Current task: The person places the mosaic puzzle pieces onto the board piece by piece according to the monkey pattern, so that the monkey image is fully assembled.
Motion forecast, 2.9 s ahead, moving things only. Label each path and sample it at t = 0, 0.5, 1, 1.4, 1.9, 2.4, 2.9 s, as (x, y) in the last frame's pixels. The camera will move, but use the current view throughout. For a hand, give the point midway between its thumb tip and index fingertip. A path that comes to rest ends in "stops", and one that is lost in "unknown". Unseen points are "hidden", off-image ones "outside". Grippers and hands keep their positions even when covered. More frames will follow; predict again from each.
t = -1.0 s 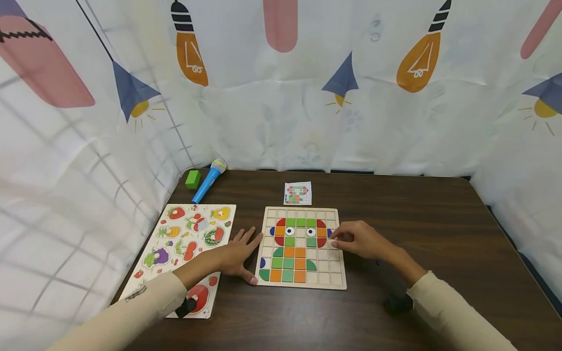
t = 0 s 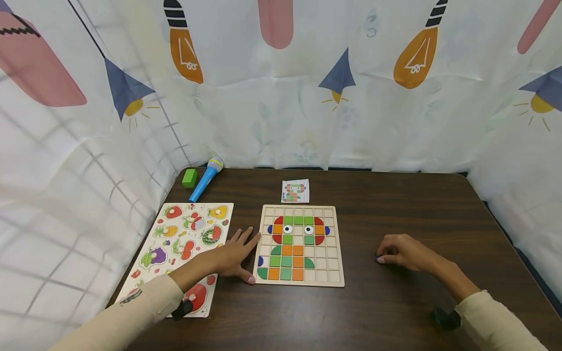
small blue semicircle mosaic piece: (378, 260) (380, 259) (350, 254) (327, 250) (298, 245) (266, 245) (264, 248)
right hand: (371, 262) (374, 264) (356, 253) (325, 251) (284, 253) (254, 252) (256, 250)

